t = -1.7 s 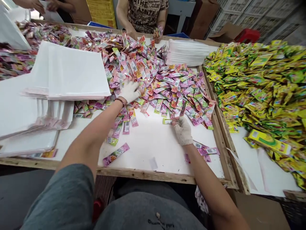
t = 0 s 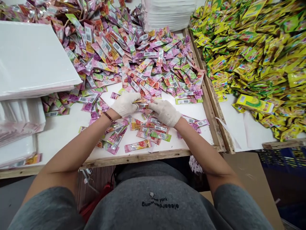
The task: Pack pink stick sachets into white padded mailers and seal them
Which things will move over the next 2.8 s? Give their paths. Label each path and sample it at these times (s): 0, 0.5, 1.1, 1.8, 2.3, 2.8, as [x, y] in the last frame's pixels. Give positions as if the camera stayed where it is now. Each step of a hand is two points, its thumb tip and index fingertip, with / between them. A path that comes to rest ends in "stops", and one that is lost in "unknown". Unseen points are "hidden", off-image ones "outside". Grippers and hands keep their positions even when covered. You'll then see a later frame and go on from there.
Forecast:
bunch of pink and orange stick sachets: [142, 103] [139, 108] [137, 113] [120, 125] [121, 128] [113, 126]
bunch of pink stick sachets: [151, 109] [160, 110] [162, 113] [160, 135] [138, 149] [152, 134]
right hand: [152, 112]/[148, 109] [163, 113]/[159, 110] [164, 118]/[163, 115] [162, 138]/[160, 135] [142, 146]/[139, 145] [154, 135]/[150, 132]

